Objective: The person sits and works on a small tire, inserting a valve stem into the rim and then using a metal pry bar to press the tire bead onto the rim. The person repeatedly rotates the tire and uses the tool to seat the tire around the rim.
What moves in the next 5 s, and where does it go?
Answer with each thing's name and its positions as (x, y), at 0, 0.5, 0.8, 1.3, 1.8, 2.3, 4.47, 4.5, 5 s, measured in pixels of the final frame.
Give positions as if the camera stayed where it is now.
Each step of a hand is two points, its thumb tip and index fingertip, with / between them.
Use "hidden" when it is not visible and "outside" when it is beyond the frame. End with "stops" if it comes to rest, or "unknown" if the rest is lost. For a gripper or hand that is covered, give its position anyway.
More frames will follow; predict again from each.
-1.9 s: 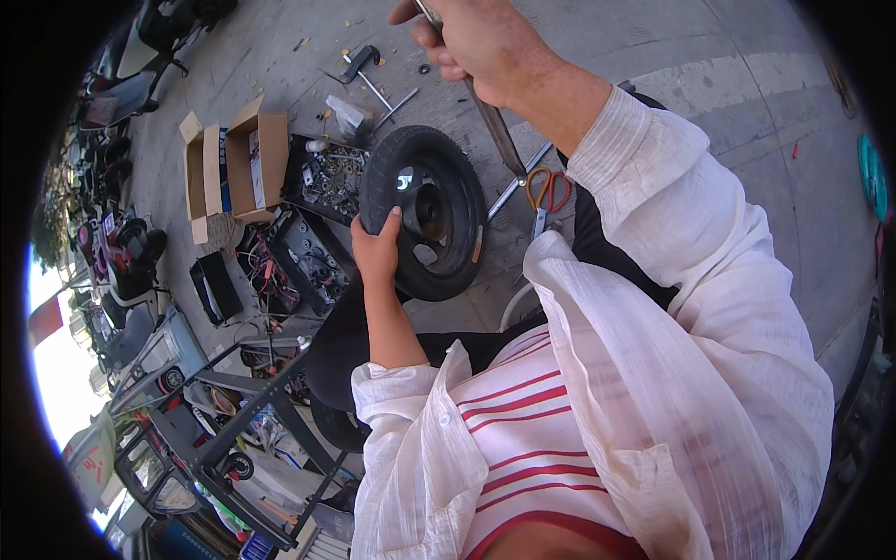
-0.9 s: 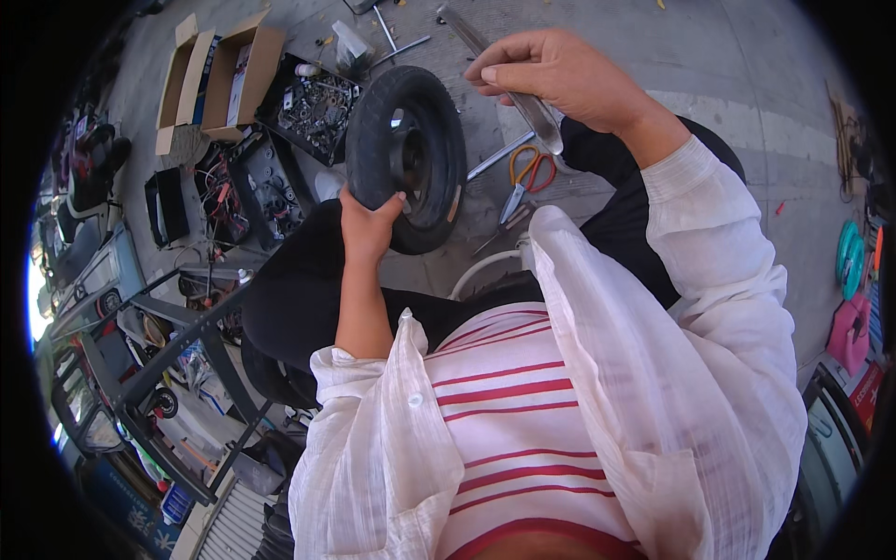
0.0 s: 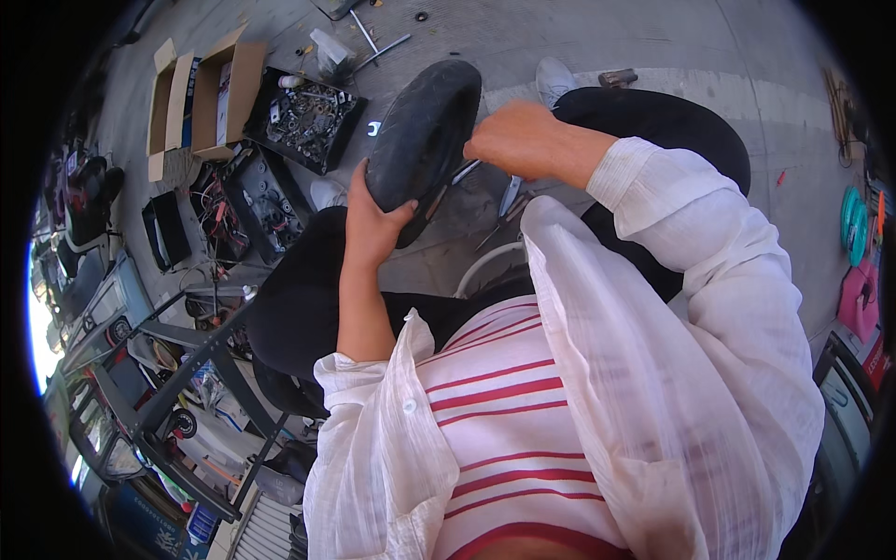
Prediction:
small black tire on rim: (423, 146) (421, 148) (420, 148) (420, 148) (420, 149) (399, 147) (436, 141) (438, 141) (424, 141)
flat metal pry bar: (463, 154) (456, 163) (454, 161) (449, 161) (449, 161) (468, 161) (461, 188) (463, 188) (462, 164)
right hand: (500, 154)/(493, 155) (454, 168)/(455, 165) (447, 169)/(446, 165) (439, 169)/(436, 165) (437, 172)/(437, 168) (464, 167)/(474, 160) (425, 144)/(410, 177) (427, 143)/(412, 176) (435, 133)/(445, 150)

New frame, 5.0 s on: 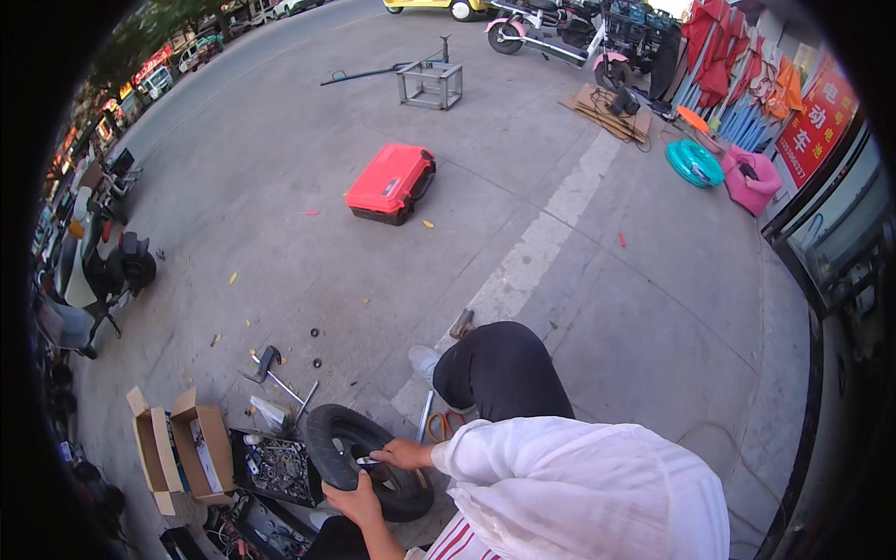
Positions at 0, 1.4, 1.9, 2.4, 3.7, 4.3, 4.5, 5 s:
flat metal pry bar: (403, 461) (429, 417) (433, 429) (379, 419) (401, 473) (404, 461) stops
left hand: (363, 473)/(326, 476) (375, 489)/(329, 484) (369, 490)/(330, 480) (355, 495)/(319, 487) (360, 495)/(322, 489) (363, 494)/(323, 487) stops
right hand: (372, 451)/(387, 457) (438, 433)/(438, 427) (443, 435)/(437, 428) (396, 424)/(393, 426) (380, 486)/(391, 487) (384, 483)/(392, 475) (385, 482)/(394, 475) (386, 489)/(386, 486)

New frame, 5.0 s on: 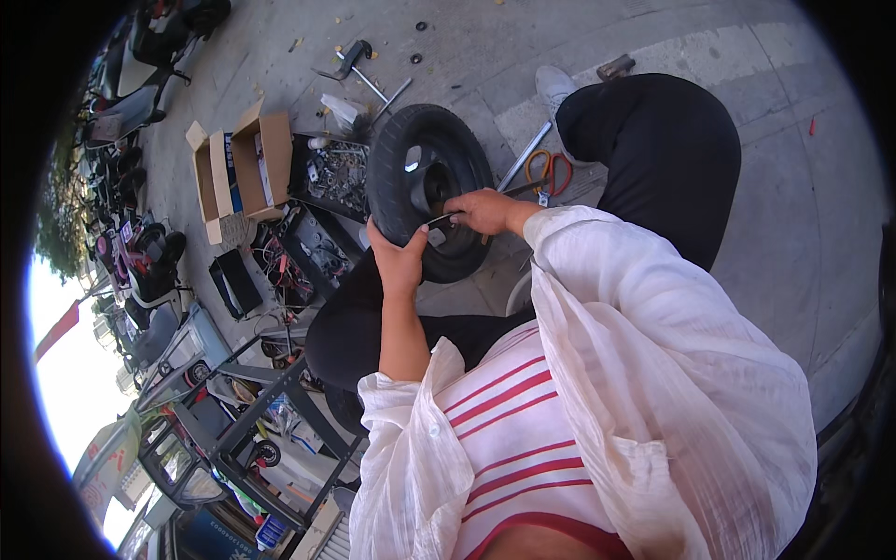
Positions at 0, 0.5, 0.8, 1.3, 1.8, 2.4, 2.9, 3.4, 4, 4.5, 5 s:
flat metal pry bar: (487, 202) (478, 210) (479, 209) (480, 205) (478, 198) (520, 185) (524, 172) (487, 166) (416, 166) (483, 149) (476, 172)
left hand: (423, 228)/(378, 212) (434, 229)/(383, 211) (440, 230)/(386, 210) (442, 228)/(387, 207) (443, 228)/(387, 208) (440, 221)/(385, 202) (440, 219)/(388, 198) (431, 213)/(386, 199) (428, 210)/(377, 202) (413, 215)/(371, 212) (436, 219)/(390, 199)
right hand: (448, 223)/(450, 219) (453, 232)/(454, 225) (455, 231)/(458, 224) (454, 227)/(460, 221) (445, 231)/(445, 216) (475, 216)/(476, 207) (491, 205)/(489, 198) (482, 213)/(471, 201) (429, 212)/(415, 195) (482, 160)/(480, 157) (480, 195)/(481, 192)

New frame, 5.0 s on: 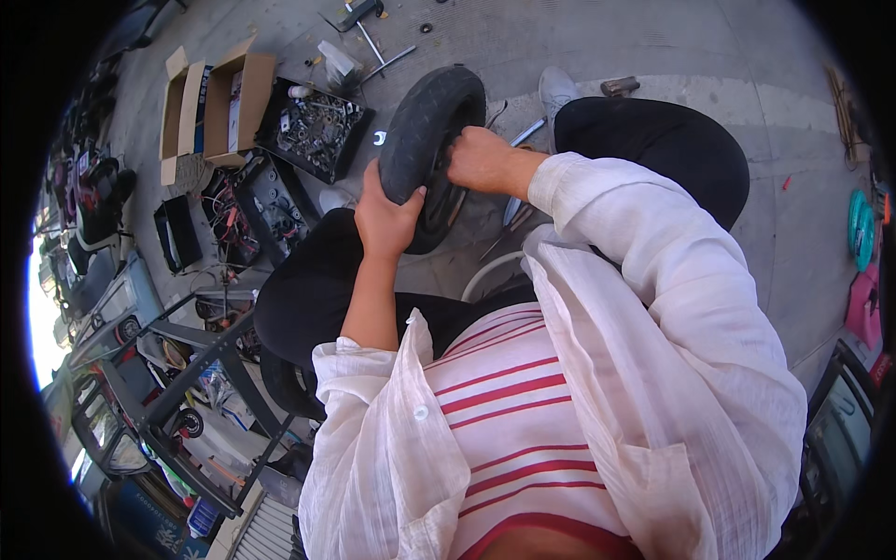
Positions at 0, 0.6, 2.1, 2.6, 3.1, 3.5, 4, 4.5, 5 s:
small black tire on rim: (428, 153) (429, 151) (426, 148) (414, 140) (408, 128) (407, 131) (420, 106) (411, 139) (405, 137)
flat metal pry bar: (469, 150) (468, 150) (495, 167) (484, 223) (468, 230) (475, 243) (481, 209) (457, 233) (454, 224)
left hand: (421, 188)/(376, 158) (420, 185)/(375, 159) (415, 183)/(370, 160) (391, 148)/(351, 130) (379, 111)/(347, 101) (373, 108)/(338, 106) (417, 133)/(366, 126) (392, 144)/(344, 127) (380, 139)/(335, 127)
right hand: (467, 174)/(469, 171) (469, 171)/(469, 170) (480, 191)/(482, 189) (467, 224)/(477, 225) (452, 224)/(462, 229) (456, 234)/(469, 241) (461, 206)/(472, 214) (439, 231)/(451, 238) (440, 223)/(448, 227)

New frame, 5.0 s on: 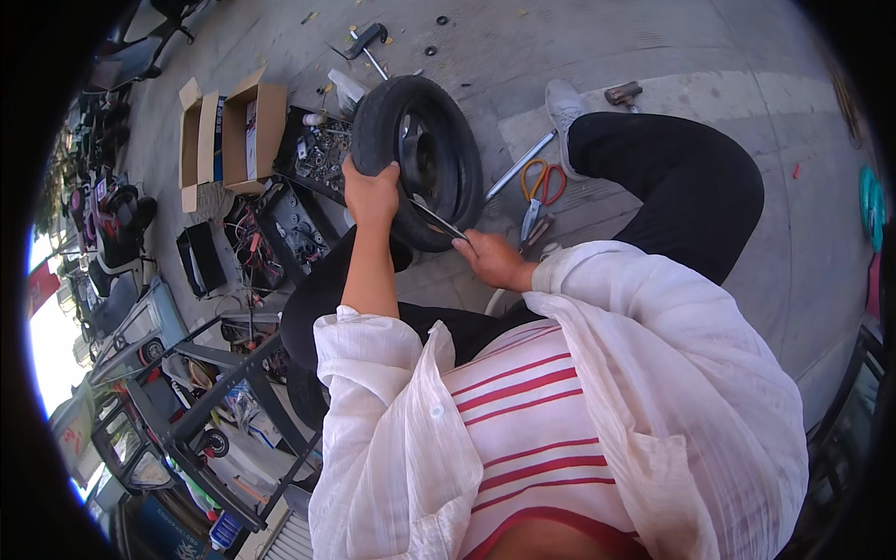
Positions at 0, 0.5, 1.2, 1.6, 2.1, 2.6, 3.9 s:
flat metal pry bar: (470, 242) (463, 243) (500, 184) (487, 187) (490, 209) (478, 258) (476, 245)
left hand: (393, 164)/(349, 155) (383, 164)/(344, 156) (394, 197)/(357, 175) (400, 211)/(362, 187) (395, 205)/(357, 184) (366, 163)/(331, 163) (421, 176)/(377, 166)
right hand: (457, 242)/(465, 246) (452, 245)/(462, 246) (479, 201)/(484, 197) (466, 209)/(466, 208) (472, 227)/(474, 223) (456, 253)/(475, 261) (449, 249)/(484, 265)

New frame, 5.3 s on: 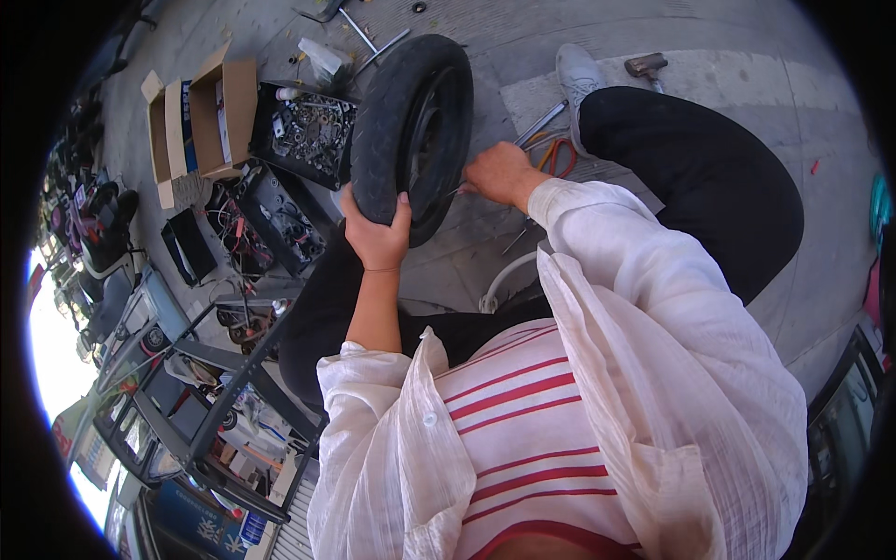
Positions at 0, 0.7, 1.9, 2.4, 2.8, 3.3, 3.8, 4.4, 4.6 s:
small black tire on rim: (412, 137) (402, 131) (398, 139) (397, 144) (400, 145) (417, 146) (411, 143) (394, 126) (395, 124)
flat metal pry bar: (494, 168) (487, 207) (479, 205) (492, 216) (512, 169) (503, 152) (502, 161) (480, 225) (477, 227)
left hand: (403, 194)/(352, 180) (383, 172)/(339, 167) (390, 169)/(342, 162) (382, 176)/(340, 168) (398, 191)/(351, 178) (426, 208)/(370, 188) (411, 200)/(358, 184) (376, 144)/(327, 142) (376, 126)/(323, 134)
right hand: (465, 194)/(483, 182) (458, 208)/(481, 205) (457, 211)/(481, 214) (472, 230)/(492, 227) (479, 187)/(500, 180) (470, 196)/(483, 176) (462, 207)/(476, 190) (452, 222)/(471, 228) (453, 223)/(463, 229)

